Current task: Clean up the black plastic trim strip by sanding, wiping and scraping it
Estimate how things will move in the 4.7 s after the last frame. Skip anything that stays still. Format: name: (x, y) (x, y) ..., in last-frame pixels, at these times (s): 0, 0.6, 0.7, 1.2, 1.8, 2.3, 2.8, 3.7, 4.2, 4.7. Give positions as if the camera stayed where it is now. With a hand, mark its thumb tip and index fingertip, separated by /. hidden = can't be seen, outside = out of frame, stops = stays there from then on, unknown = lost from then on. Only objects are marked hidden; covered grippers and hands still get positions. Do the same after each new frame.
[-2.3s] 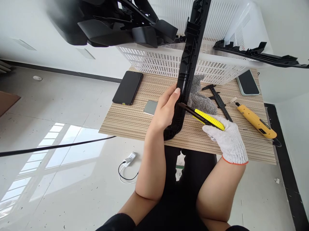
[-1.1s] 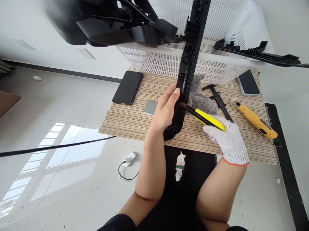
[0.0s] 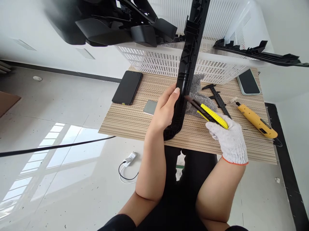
black plastic trim strip: (187, 64) (188, 64) (188, 64) (191, 66) (192, 74) (193, 72) (194, 70) (194, 69) (192, 68) (191, 65)
yellow and black utility knife: (208, 112) (213, 111) (205, 116) (218, 105) (222, 106) (212, 113) (215, 112) (209, 113) (207, 112) (202, 109)
left hand: (179, 88)/(188, 83) (180, 88)/(189, 84) (180, 87)/(189, 84) (192, 98)/(193, 84) (190, 91)/(192, 91) (196, 105)/(194, 85) (194, 110)/(191, 86) (193, 109)/(193, 87) (194, 105)/(190, 100) (194, 103)/(188, 97)
right hand: (205, 124)/(207, 115) (207, 122)/(209, 114) (204, 123)/(207, 115) (214, 115)/(216, 111) (216, 116)/(218, 115) (215, 120)/(215, 118) (214, 119)/(215, 115) (215, 117)/(213, 116) (214, 116)/(213, 118) (209, 116)/(207, 119)

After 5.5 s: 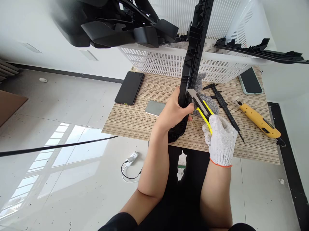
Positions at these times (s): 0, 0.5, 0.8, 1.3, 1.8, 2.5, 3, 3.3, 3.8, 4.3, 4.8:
black plastic trim strip: (191, 65) (193, 68) (193, 67) (192, 68) (189, 66) (189, 68) (197, 70) (204, 86) (201, 94) (191, 94) (188, 92)
yellow and black utility knife: (202, 108) (227, 109) (221, 111) (212, 114) (227, 83) (216, 103) (219, 102) (244, 95) (245, 95) (244, 101) (223, 102)
left hand: (197, 104)/(190, 97) (194, 107)/(189, 101) (195, 105)/(190, 99) (195, 106)/(189, 100) (188, 98)/(185, 98) (182, 99)/(186, 98) (190, 99)/(190, 93) (210, 84)/(206, 82) (211, 88)/(210, 78) (201, 82)/(199, 78) (187, 73)/(193, 73)
right hand: (210, 115)/(208, 119) (227, 119)/(228, 115) unknown

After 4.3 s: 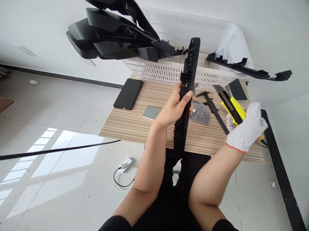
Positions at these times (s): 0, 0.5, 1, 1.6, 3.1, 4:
yellow and black utility knife: (230, 107) (212, 108) (209, 109) (210, 106) (210, 110) (211, 110)
left hand: (193, 91)/(192, 87) (181, 83)/(187, 83) (182, 82)/(188, 84) (182, 83)/(188, 86) (185, 84)/(189, 84) (184, 84)/(188, 83)
right hand: (253, 101)/(246, 114) (233, 100)/(219, 105) (227, 99)/(215, 105) (231, 98)/(219, 104) (237, 97)/(227, 109) (242, 100)/(232, 113)

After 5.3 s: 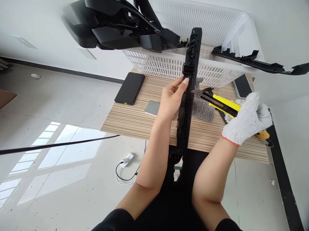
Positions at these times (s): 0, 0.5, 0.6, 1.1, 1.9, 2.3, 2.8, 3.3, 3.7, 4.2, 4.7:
yellow and black utility knife: (220, 103) (215, 105) (213, 104) (214, 103) (214, 105) (216, 103) (213, 106) stops

